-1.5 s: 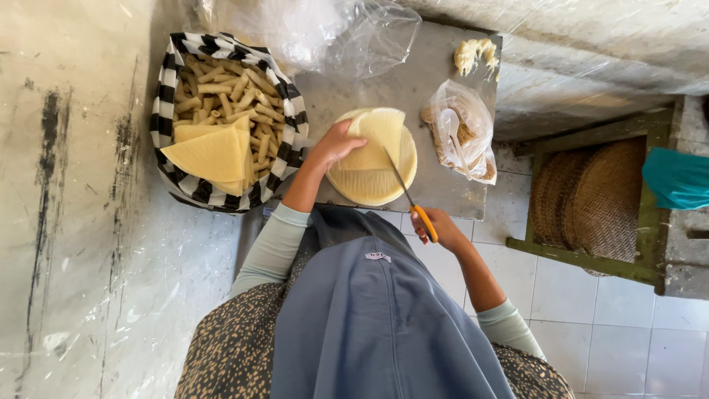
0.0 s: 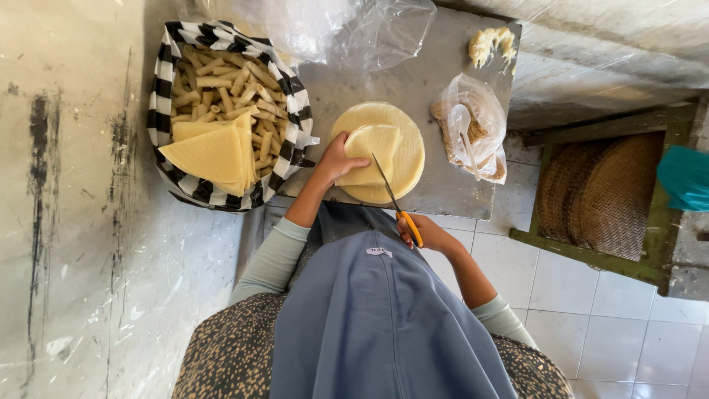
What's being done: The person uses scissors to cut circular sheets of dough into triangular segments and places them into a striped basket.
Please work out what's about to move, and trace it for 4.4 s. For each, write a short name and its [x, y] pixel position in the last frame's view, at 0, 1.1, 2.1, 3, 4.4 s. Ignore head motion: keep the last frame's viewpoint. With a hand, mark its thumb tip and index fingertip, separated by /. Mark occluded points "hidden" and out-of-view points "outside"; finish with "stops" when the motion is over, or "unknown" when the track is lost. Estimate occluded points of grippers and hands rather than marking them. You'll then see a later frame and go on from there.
orange-handled scissors: [398, 208] [393, 199] [388, 195] [385, 188] [461, 192]
folded bunch of dough sheets: [371, 155] [371, 160] [370, 166] [372, 167] [387, 160]
left hand: [369, 163]/[359, 140] [367, 155]/[363, 150] [363, 159]/[364, 160] [363, 154]/[362, 154] [393, 160]/[387, 131]
right hand: [398, 216]/[401, 231] [392, 207]/[395, 223] [386, 203]/[392, 219] [383, 196]/[389, 214] [458, 205]/[446, 216]

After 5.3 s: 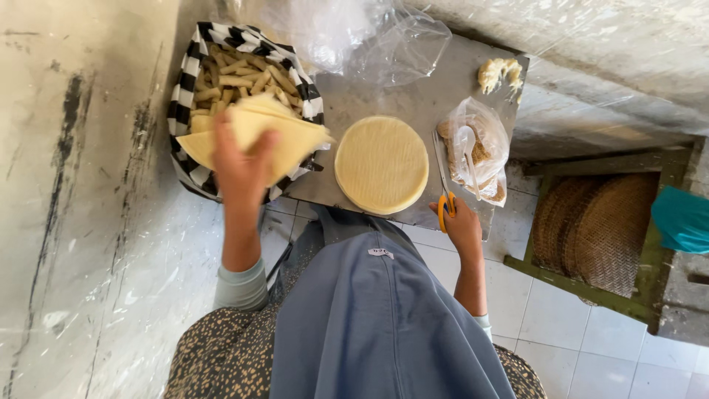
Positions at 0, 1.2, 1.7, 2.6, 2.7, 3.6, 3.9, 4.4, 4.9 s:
folded bunch of dough sheets: [271, 135] [213, 150] stops
bunch of pale dough sheets: [381, 164] [381, 164] [381, 164] [379, 158] [379, 160] [379, 162] [378, 155] [381, 153] [380, 149]
left hand: [271, 134]/[244, 116] [446, 357]/[472, 374] [396, 202]/[400, 191] [368, 195]/[365, 190] [368, 193]/[365, 187] [354, 200]/[364, 174] [362, 180]/[355, 173] [370, 153]/[360, 153] [369, 147]/[361, 143]
right hand: [433, 203]/[449, 217] [424, 197]/[438, 205] [435, 203]/[447, 211] [432, 202]/[456, 193] [418, 203]/[440, 188] [387, 203]/[387, 194] [391, 181]/[396, 175] [393, 156]/[399, 151] [390, 148]/[399, 150]

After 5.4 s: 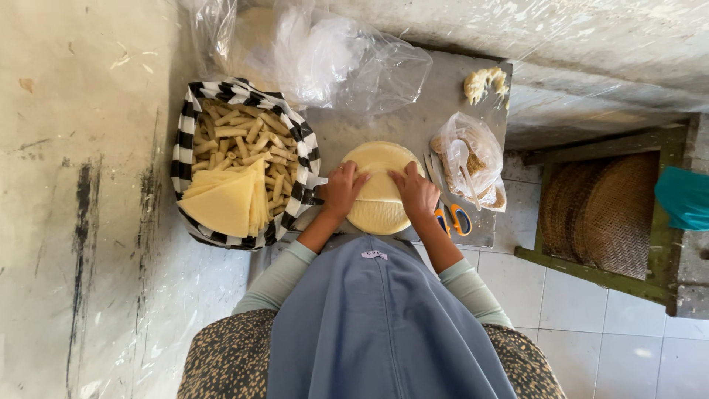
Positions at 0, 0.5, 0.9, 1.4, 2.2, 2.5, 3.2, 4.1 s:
orange-handled scissors: [444, 199] [444, 199] [444, 199] [444, 199] [444, 199] [444, 199] [447, 212] [455, 272]
bunch of pale dough sheets: [380, 173] [384, 177] [383, 175] [385, 178] [381, 202] [384, 213] [393, 207] [395, 164]
left hand: [370, 173]/[358, 169] [370, 182]/[368, 175] [357, 197]/[362, 182] [357, 197]/[363, 182] [339, 178]/[378, 184] [373, 201]/[384, 204] [386, 201]/[390, 196] [387, 170]/[383, 158]
right hand: [390, 173]/[408, 173] [410, 171]/[415, 171] [420, 172]/[417, 168] [370, 204]/[369, 185] [388, 220]/[378, 216] [396, 240]/[385, 236] [446, 238]/[462, 226] [493, 307]/[434, 300]

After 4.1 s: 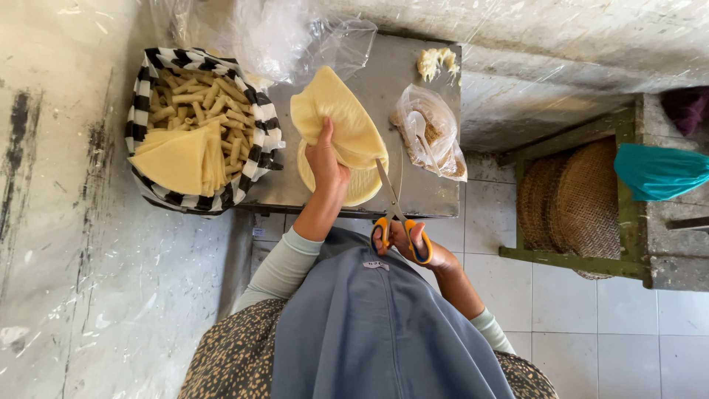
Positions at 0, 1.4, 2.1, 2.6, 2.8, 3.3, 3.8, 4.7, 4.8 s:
orange-handled scissors: [395, 208] [371, 193] [366, 192] [361, 187] [358, 189] [359, 187] [370, 201] [362, 196] [378, 167]
bunch of pale dough sheets: [338, 120] [332, 146] [329, 149] [327, 152] [321, 146] [320, 146] [315, 132] [332, 216] [344, 201]
left hand: [326, 119]/[325, 113] [323, 151]/[323, 148] [320, 153]/[322, 149] [315, 155]/[322, 149] [311, 152]/[316, 145] [310, 149]/[313, 142] [305, 135]/[308, 127] [347, 188]/[364, 186] [323, 175]/[357, 189]
right hand: [426, 227]/[377, 239] [396, 191]/[363, 221] [391, 195]/[361, 222] [389, 184]/[354, 215] [381, 189]/[353, 218] [378, 188]/[358, 216] [387, 215]/[370, 229] [365, 199]/[377, 182] [369, 186]/[381, 172]

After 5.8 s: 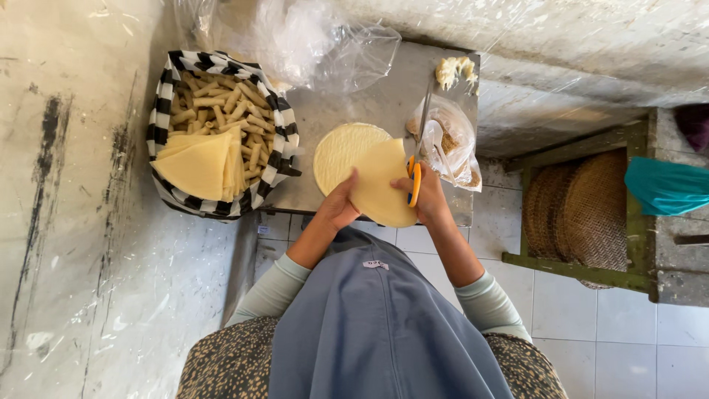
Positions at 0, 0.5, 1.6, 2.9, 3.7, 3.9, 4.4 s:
orange-handled scissors: [419, 153] [423, 178] [388, 207] [390, 216] [377, 237] [373, 241] [363, 241]
bunch of pale dough sheets: [383, 185] [358, 163] [339, 136] [350, 118] [320, 145] [312, 150] [304, 150]
left hand: [353, 168]/[377, 170] [336, 147]/[349, 143] [316, 120]/[332, 116] [342, 132]/[347, 114] [322, 152]/[321, 149] [306, 146]/[307, 151] [306, 154]/[307, 158]
right hand: [392, 182]/[400, 169] [410, 206]/[404, 182] [424, 223]/[369, 245] [415, 251]/[381, 251] [403, 274]/[372, 264] [400, 277]/[369, 265] [383, 275]/[351, 250]

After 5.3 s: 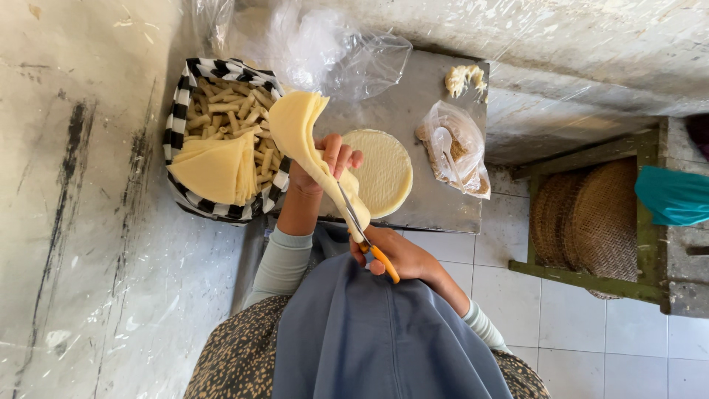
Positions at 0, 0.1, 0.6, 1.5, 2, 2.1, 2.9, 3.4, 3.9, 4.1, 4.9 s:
orange-handled scissors: [366, 238] [366, 238] [367, 237] [360, 249] [358, 249] [358, 250] [356, 240] [374, 214] [400, 178] stops
bunch of pale dough sheets: [311, 157] [309, 158] [308, 160] [308, 176] [303, 183] [302, 183] [298, 171] [319, 145] [328, 149] [358, 138] [356, 188]
left hand: [315, 162]/[313, 160] [315, 159]/[314, 164] [310, 157]/[313, 166] [306, 167]/[308, 165] [298, 172]/[300, 174] [296, 172]/[298, 173] [297, 169]/[299, 166] [323, 161]/[329, 141] [327, 148]/[323, 140] [344, 161]/[355, 137] [357, 219]/[359, 188]
right hand: [377, 270]/[358, 250] [380, 270]/[358, 249] [369, 263]/[372, 255] [367, 284]/[358, 257] [361, 286]/[359, 258] [360, 284]/[360, 258] [362, 274]/[363, 257] [367, 239]/[370, 238] [400, 205]/[415, 188] [402, 205]/[416, 190] [367, 204]/[364, 193]

